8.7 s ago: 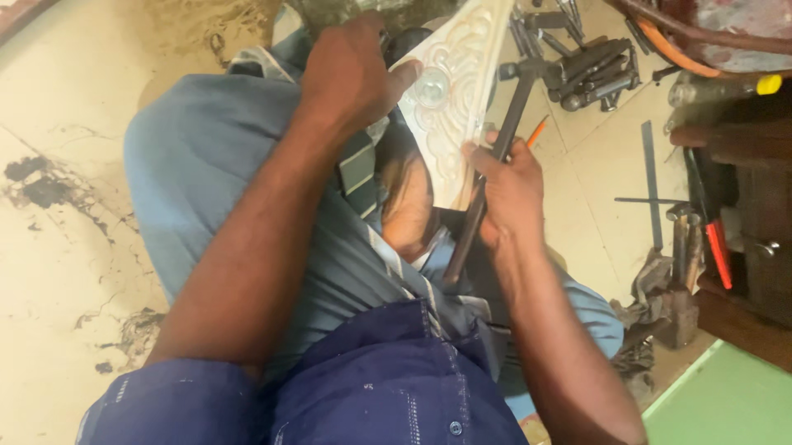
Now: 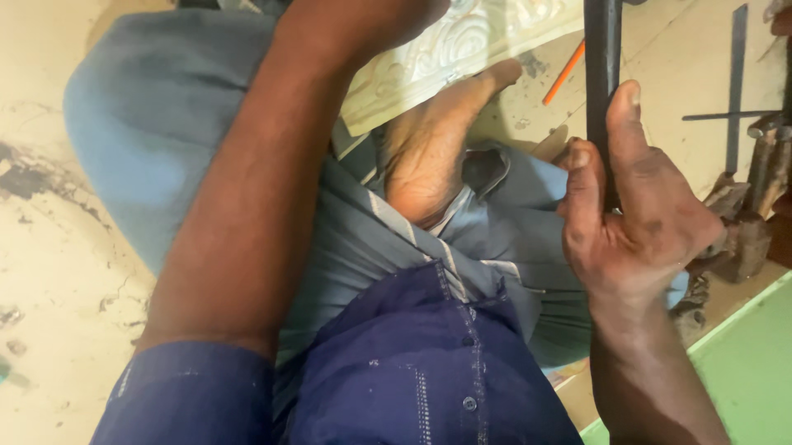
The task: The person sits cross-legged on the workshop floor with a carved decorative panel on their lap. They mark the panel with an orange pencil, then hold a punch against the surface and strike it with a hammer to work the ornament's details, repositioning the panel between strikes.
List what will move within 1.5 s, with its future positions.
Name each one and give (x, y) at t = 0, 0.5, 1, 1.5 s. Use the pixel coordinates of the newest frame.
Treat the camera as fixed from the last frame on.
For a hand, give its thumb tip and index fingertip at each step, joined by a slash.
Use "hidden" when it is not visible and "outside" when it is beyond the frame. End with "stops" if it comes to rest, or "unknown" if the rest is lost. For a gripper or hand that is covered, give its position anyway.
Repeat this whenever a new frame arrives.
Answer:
hammer with dark handle: (603, 80) (618, 93) (586, 152) (634, 101)
right hand: (590, 146)/(627, 102) (598, 168)/(644, 126) (546, 226)/(580, 195) (594, 190)/(635, 150)

